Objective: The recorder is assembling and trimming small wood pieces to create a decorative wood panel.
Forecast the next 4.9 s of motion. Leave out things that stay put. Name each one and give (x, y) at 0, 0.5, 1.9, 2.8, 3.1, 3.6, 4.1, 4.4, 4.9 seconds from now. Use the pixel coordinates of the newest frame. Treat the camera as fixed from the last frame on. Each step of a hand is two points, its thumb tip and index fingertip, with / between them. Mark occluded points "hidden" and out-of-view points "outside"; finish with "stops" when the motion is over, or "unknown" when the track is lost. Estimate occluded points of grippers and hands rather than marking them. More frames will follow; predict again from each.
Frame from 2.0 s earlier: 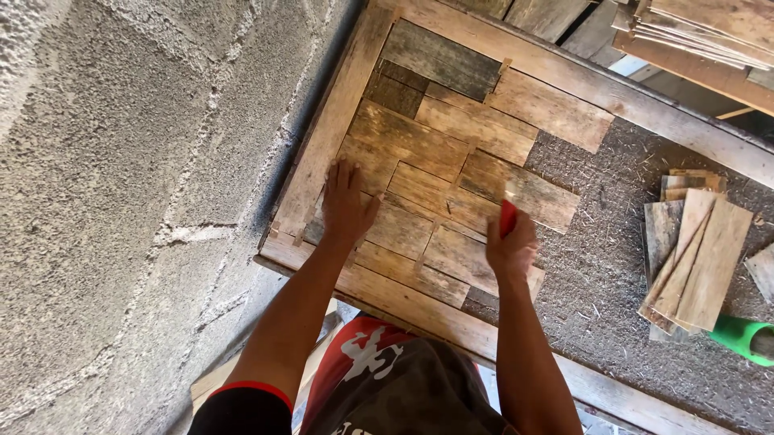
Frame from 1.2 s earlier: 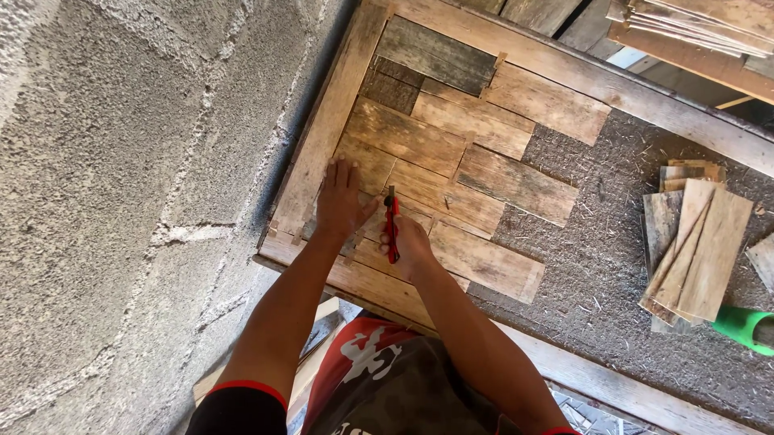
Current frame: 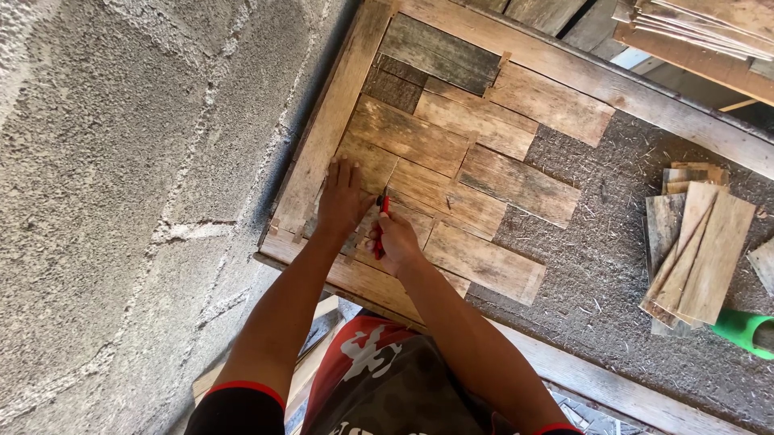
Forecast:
red utility knife: (382, 222) (375, 221) (570, 262) (569, 256) (439, 230) (392, 210) stops
right hand: (382, 213)/(376, 218) (371, 209)/(367, 216) (558, 266)/(582, 257) (560, 254)/(579, 255) (446, 224)/(433, 217) (399, 203)/(397, 186) (400, 202)/(390, 186) (399, 204)/(394, 185) (401, 204)/(399, 186)

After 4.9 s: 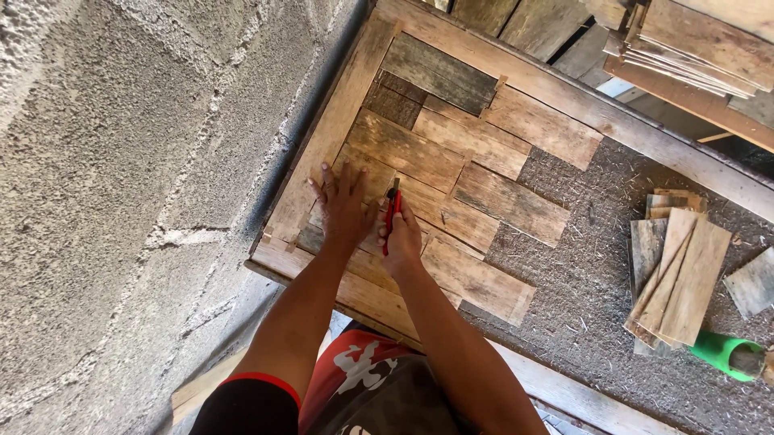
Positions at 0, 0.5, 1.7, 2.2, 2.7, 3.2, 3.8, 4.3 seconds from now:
red utility knife: (391, 217) (389, 216) (386, 206) (482, 229) (566, 266) (568, 280) stops
right hand: (398, 213)/(395, 195) (397, 214)/(396, 197) (386, 211)/(391, 194) (484, 239)/(494, 221) (560, 281)/(579, 264) (479, 260)/(484, 258) (477, 252)/(492, 239) (476, 255)/(487, 239)

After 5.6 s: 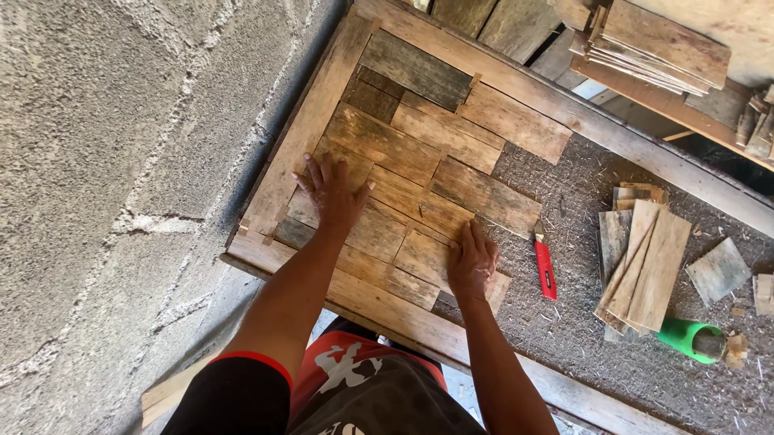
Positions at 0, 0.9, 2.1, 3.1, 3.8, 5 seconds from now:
left hand: (371, 182)/(343, 162) (355, 182)/(346, 163) (355, 177)/(344, 152) (301, 150)/(301, 112) (277, 193)/(275, 176) (344, 212)/(329, 184)
right hand: (452, 240)/(465, 222) (456, 245)/(472, 225) (517, 259)/(546, 241) (509, 260)/(542, 244) (468, 237)/(492, 217) (361, 155)/(359, 150)

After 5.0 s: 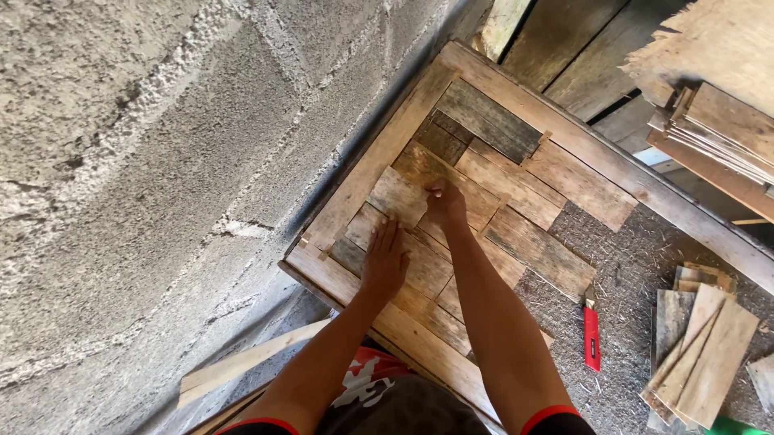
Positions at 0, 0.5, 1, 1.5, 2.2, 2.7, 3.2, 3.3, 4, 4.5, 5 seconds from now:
red utility knife: (591, 332) (591, 332) (600, 340) (625, 383) outside (644, 434) (634, 422) (632, 420) (634, 418) (638, 419) (634, 413)
small rectangular wood veneer piece: (400, 197) (460, 218) (526, 305) (548, 342) (572, 372) (560, 360) stops
left hand: (409, 251)/(399, 221) (433, 237)/(430, 226) (507, 290)/(509, 279) (538, 318)/(539, 305) (570, 354)/(576, 341) (563, 390)/(583, 369) (562, 387)/(588, 366) (560, 386)/(587, 366) (563, 386)/(590, 365) (570, 387)/(593, 369) (566, 379)/(591, 366)
right hand: (429, 194)/(428, 188) (469, 246)/(471, 243) (570, 335)/(590, 334) (580, 366)/(598, 370) outside (576, 414)/(609, 393) (564, 409)/(599, 387) stops

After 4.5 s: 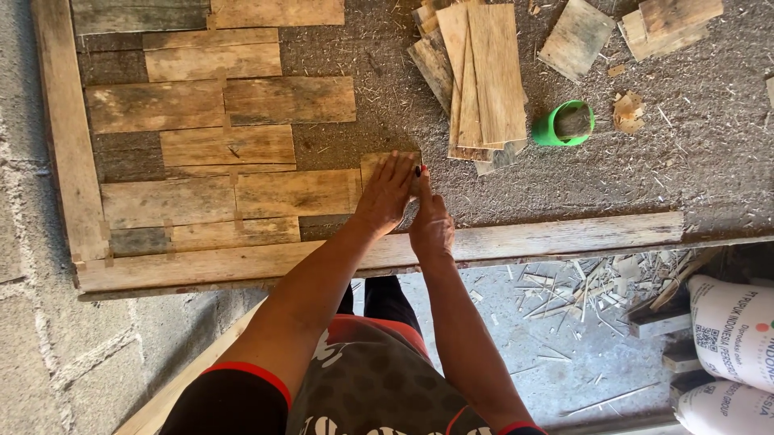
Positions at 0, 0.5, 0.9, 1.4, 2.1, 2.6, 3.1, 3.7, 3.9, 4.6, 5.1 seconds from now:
red utility knife: (421, 175) (421, 174) (421, 182) (422, 190) (425, 199) (424, 205) (423, 208) (422, 212) (422, 213) (432, 203) (420, 170)
right hand: (426, 213)/(428, 169) (428, 214)/(428, 171) (427, 219)/(426, 178) (429, 229)/(428, 185) (433, 238)/(431, 196) (430, 245)/(429, 199) (429, 252)/(430, 205) (428, 254)/(429, 210) (427, 254)/(428, 212) (434, 238)/(441, 207) (422, 202)/(427, 167)

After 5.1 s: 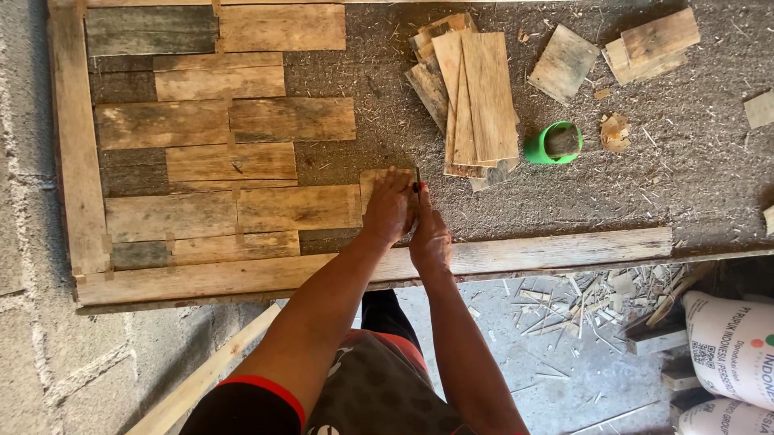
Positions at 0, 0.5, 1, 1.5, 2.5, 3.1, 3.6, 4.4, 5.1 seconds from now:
red utility knife: (420, 188) (420, 187) (420, 187) (419, 193) (418, 215) (418, 226) (420, 240) (419, 188) (417, 199)
right hand: (423, 219)/(427, 186) (421, 222)/(428, 186) (421, 220)/(427, 185) (423, 232)/(426, 187) (428, 255)/(425, 210) (427, 269)/(425, 225) (431, 287)/(428, 241) (417, 215)/(428, 186) (423, 237)/(425, 193)

